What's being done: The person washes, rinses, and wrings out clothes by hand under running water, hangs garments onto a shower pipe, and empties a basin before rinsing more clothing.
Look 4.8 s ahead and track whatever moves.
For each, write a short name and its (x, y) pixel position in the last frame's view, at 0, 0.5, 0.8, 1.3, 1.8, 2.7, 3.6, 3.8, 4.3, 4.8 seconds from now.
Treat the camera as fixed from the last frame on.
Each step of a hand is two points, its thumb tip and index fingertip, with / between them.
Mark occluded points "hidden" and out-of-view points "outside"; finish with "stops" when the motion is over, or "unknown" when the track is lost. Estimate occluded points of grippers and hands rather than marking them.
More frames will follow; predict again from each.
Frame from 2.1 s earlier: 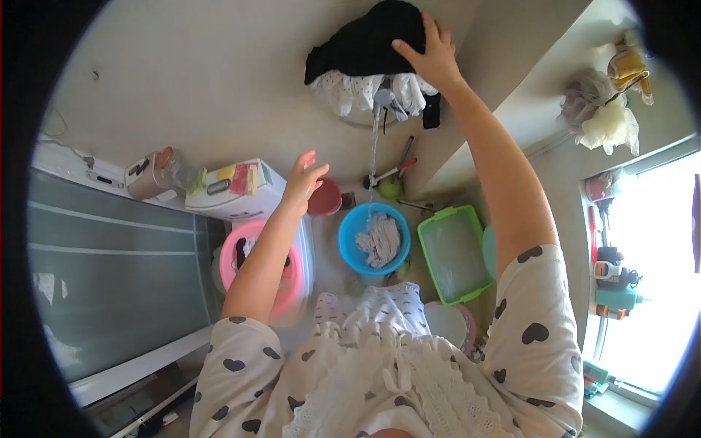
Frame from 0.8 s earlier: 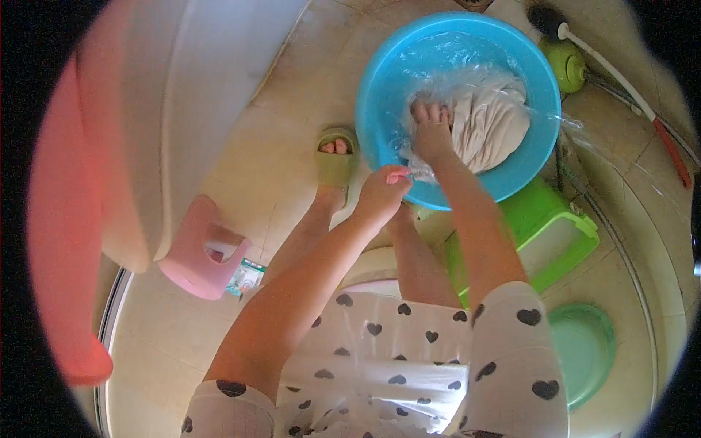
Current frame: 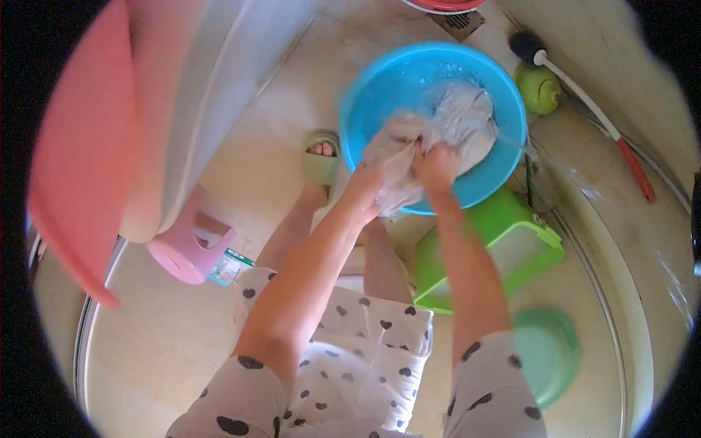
beige garment: (399, 159) (382, 130) (347, 168) (382, 117) (405, 100) (394, 152) outside outside (487, 285) (577, 336)
left hand: (383, 157)/(387, 155) (396, 113)/(374, 107) (372, 113)/(385, 115) (404, 141)/(388, 117) (388, 125)/(362, 103) (369, 128)/(386, 157) unknown
right hand: (400, 151)/(414, 142) (439, 118)/(442, 111) (348, 216)/(351, 193) (385, 143)/(397, 108) (406, 130)/(417, 123) (414, 193)/(413, 162) unknown

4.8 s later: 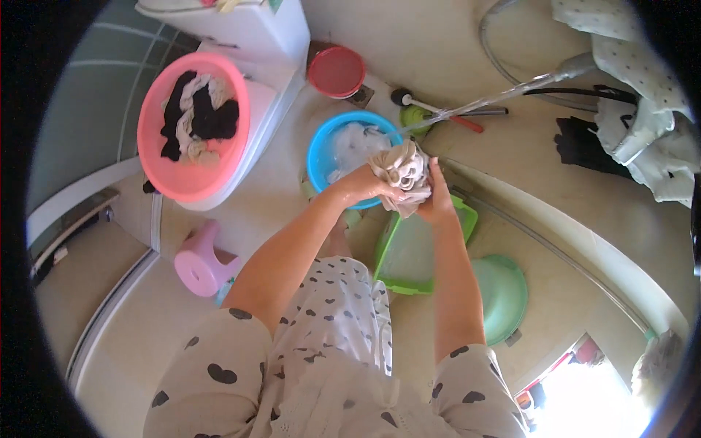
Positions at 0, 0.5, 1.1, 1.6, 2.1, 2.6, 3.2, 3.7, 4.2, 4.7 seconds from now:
beige garment: (403, 177) (429, 126) (419, 126) (423, 112) (425, 106) (422, 97) (450, 116) (418, 122) (425, 111) (444, 132)
left hand: (403, 196)/(410, 169) (407, 107)/(411, 115) (443, 105)/(461, 119) (439, 132)/(431, 109) (424, 73)/(445, 79) (398, 64)/(422, 74) (432, 88)/(448, 105) (416, 101)/(427, 103) (401, 105)/(408, 92) (437, 94)/(449, 108)
right hand: (431, 161)/(406, 162) (444, 122)/(453, 113) (439, 105)/(446, 108) (446, 85)/(423, 90) (432, 137)/(444, 107) (438, 121)/(436, 110) (425, 102)/(433, 99) (444, 118)/(443, 115) (462, 106)/(461, 100) (434, 110)/(436, 114)

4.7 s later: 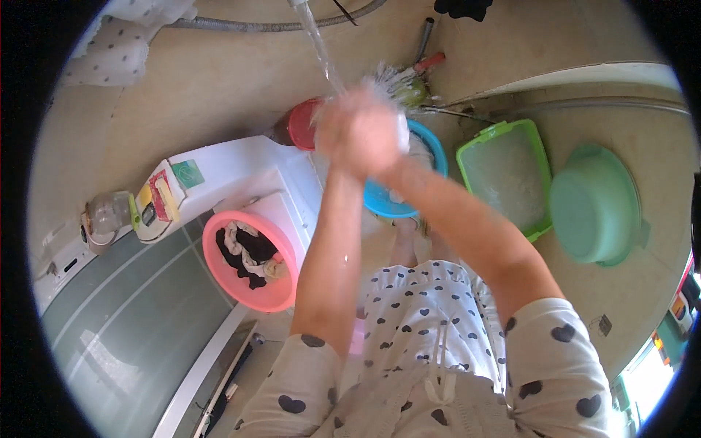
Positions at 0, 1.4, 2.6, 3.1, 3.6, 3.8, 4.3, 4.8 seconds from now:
beige garment: (367, 123) (323, 106) (345, 123) (360, 129) (378, 192) (379, 164) (379, 235) (423, 314)
left hand: (320, 113)/(348, 101) (297, 123)/(298, 112) (290, 118)/(337, 107) (313, 113)/(353, 97) (395, 204)/(385, 178) (405, 191)/(386, 170) (380, 248)/(362, 228) (477, 359)/(467, 368)
right hand: (338, 120)/(344, 121) (336, 119)/(340, 98) (307, 168)/(305, 147) (384, 92)/(360, 96) (352, 176)/(355, 166) (369, 166)/(374, 157) (401, 190)/(396, 196) (369, 318)/(379, 319)

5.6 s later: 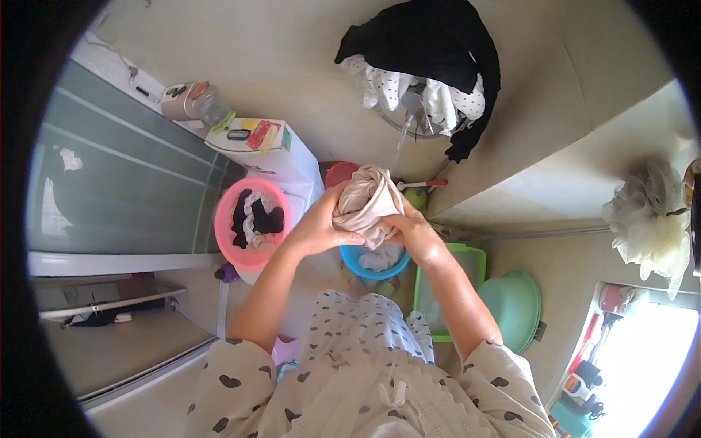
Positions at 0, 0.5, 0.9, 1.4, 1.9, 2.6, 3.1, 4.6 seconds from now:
beige garment: (368, 206) (365, 163) (379, 159) (439, 11) hidden hidden hidden hidden
long beige garment: (380, 256) (380, 256) (380, 256) (380, 256) (380, 256) (386, 241) (384, 252) (381, 244)
left hand: (364, 241)/(357, 183) (368, 182)/(354, 149) (313, 158)/(325, 124) (393, 33)/outside (351, 149)/(331, 127) (364, 276)/(364, 275) (366, 264)/(374, 274) (382, 265)/(382, 251)
right hand: (387, 217)/(384, 185) (383, 208)/(398, 155) (448, 176)/(453, 144) (492, 50)/(507, 12) (407, 202)/(404, 193) (387, 273)/(385, 260) (407, 267)/(404, 259) (379, 229)/(379, 219)

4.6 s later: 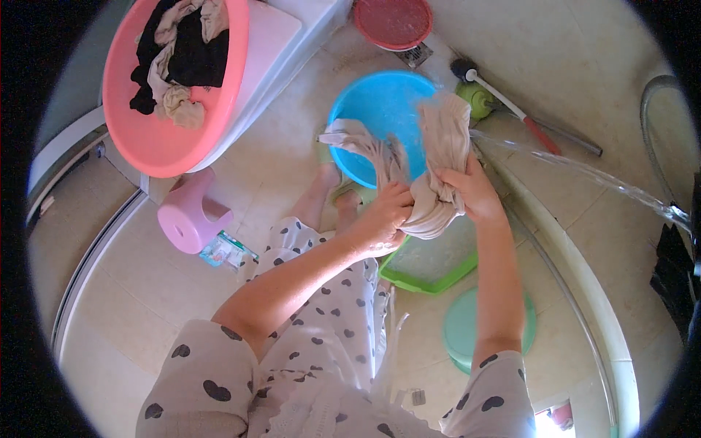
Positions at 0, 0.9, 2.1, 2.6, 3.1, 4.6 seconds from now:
long beige garment: (425, 197) (409, 202) (385, 117) (435, 125) (384, 136) (412, 257)
left hand: (406, 234)/(422, 213) (383, 239)/(394, 198) (364, 136)/(371, 121) (398, 122)/(391, 121) (374, 109)/(382, 116) (403, 295)/(429, 259)
right hand: (439, 169)/(442, 140) (458, 241)/(469, 235) (396, 145)/(406, 131) (437, 143)/(444, 142) (388, 140)/(387, 138) (467, 332)/(463, 317)

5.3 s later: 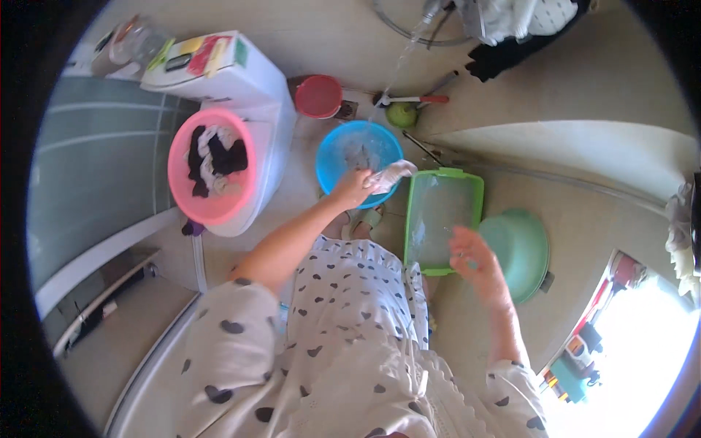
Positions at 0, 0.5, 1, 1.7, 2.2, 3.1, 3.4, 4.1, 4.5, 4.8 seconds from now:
long beige garment: (381, 177) (366, 186) (113, 270) (95, 371) (163, 181) (350, 194) (378, 225) (422, 194) (417, 197) (397, 192)
chrome faucet lever: hidden (400, 3) outside (469, 16) (469, 16) (469, 16) (469, 16) (469, 16) (469, 16) hidden
left hand: (377, 187)/(373, 177) (357, 197)/(358, 191) unknown
right hand: (456, 264)/(461, 235) (449, 248)/(452, 232) (435, 13)/(424, 0) (336, 285)/(320, 166) (337, 188)/(348, 162) (333, 254)/(328, 217) (424, 296)/(411, 246) (435, 167)/(414, 156) (428, 136)/(407, 141) (384, 152)/(399, 146)

